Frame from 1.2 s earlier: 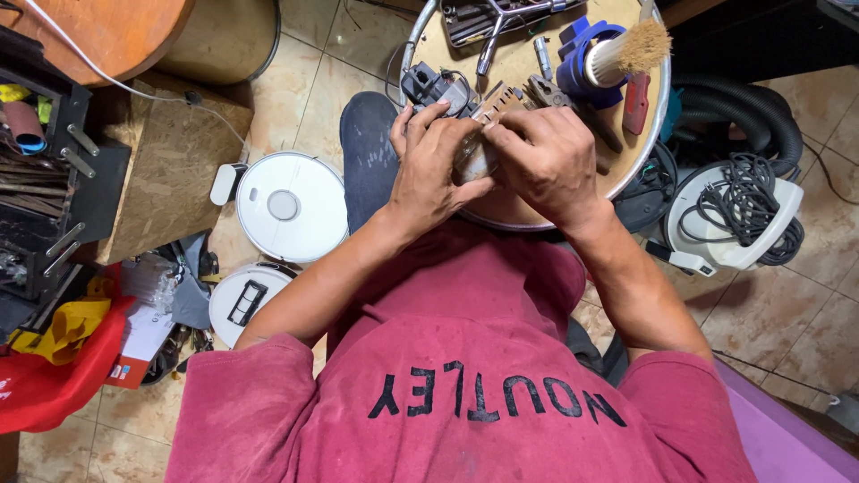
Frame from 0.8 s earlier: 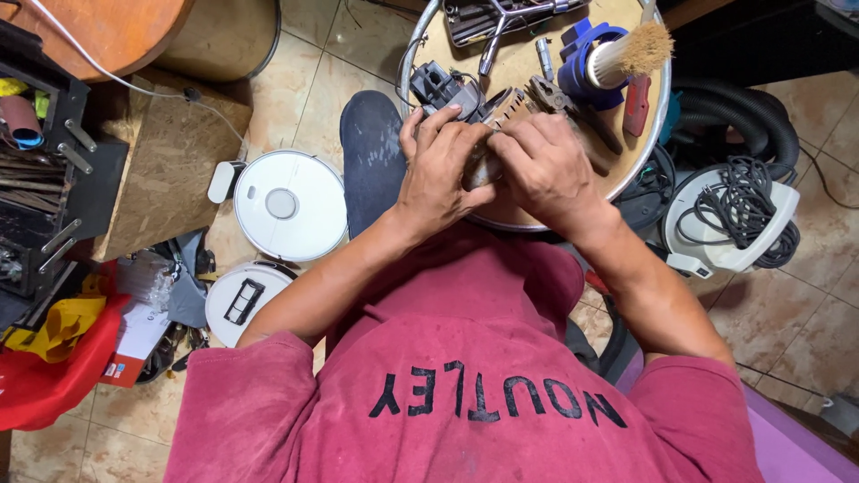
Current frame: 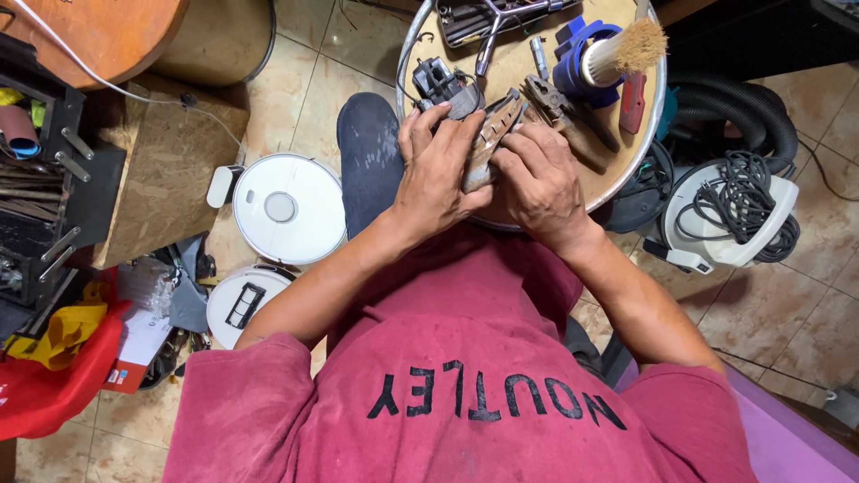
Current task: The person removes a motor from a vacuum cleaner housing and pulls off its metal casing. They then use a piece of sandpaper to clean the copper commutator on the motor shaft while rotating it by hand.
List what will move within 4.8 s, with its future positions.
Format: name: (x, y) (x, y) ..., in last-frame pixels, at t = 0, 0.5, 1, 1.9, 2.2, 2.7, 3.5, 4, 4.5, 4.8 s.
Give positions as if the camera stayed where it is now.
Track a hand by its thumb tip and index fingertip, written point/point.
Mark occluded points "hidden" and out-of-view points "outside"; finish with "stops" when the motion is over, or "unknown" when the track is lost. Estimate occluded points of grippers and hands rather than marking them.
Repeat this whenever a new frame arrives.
right hand: (501, 167)/(497, 150) (504, 173)/(489, 144) (465, 196)/(476, 142) (478, 198)/(487, 143) (488, 166)/(494, 141) (488, 151)/(498, 143) (486, 160)/(495, 152) (498, 143)/(507, 141) (506, 136)/(511, 136) (511, 135)/(515, 137)

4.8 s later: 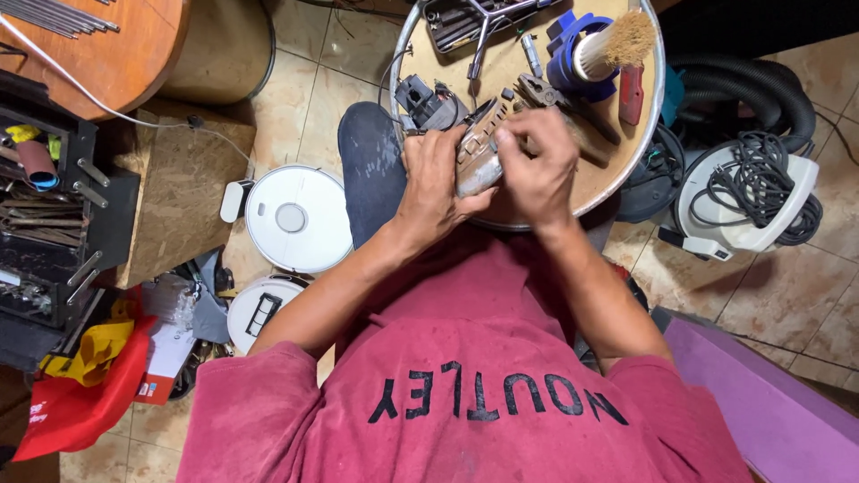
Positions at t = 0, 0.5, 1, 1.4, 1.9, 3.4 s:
right hand: (501, 131)/(506, 132) (493, 146)/(496, 143) (491, 143)/(496, 142) (476, 157)/(482, 161) (490, 141)/(490, 147) (498, 129)/(501, 128)

